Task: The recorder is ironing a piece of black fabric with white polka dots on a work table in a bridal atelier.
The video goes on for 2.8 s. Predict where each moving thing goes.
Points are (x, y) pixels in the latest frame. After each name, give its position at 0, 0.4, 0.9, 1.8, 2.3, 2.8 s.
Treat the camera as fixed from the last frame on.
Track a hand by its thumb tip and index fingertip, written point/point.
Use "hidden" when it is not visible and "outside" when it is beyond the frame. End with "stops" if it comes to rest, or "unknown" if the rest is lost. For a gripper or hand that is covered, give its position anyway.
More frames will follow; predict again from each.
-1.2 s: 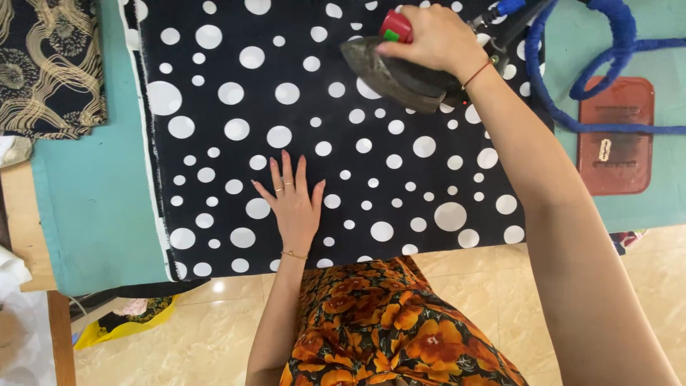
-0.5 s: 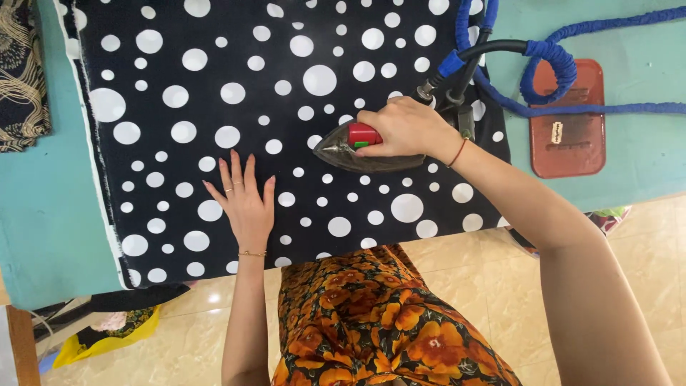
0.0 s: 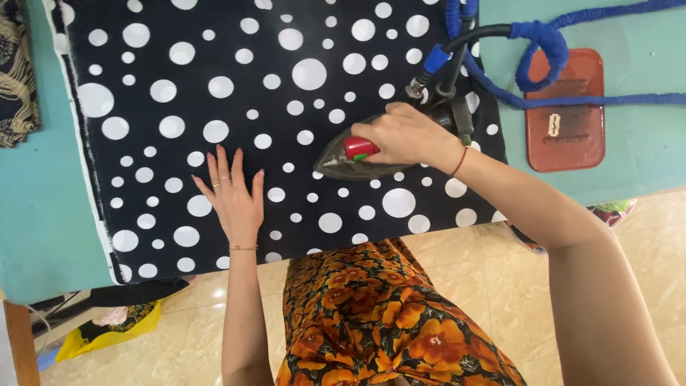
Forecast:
steam iron with red handle: (381, 148) (448, 179) (565, 145) stops
black fabric with white polka dots: (284, 123) (284, 123) (284, 123) (284, 123) (284, 123) (313, 127)
left hand: (261, 171)/(239, 152) (263, 168)/(236, 148) (261, 172)/(233, 153) (180, 170)/(148, 158) (149, 177)/(128, 164) (150, 224)/(115, 221)
right hand: (365, 162)/(362, 136) (432, 190)/(421, 173) (558, 149)/(557, 123) (505, 164)/(525, 141) (477, 186)/(491, 170) (505, 183)/(526, 175)

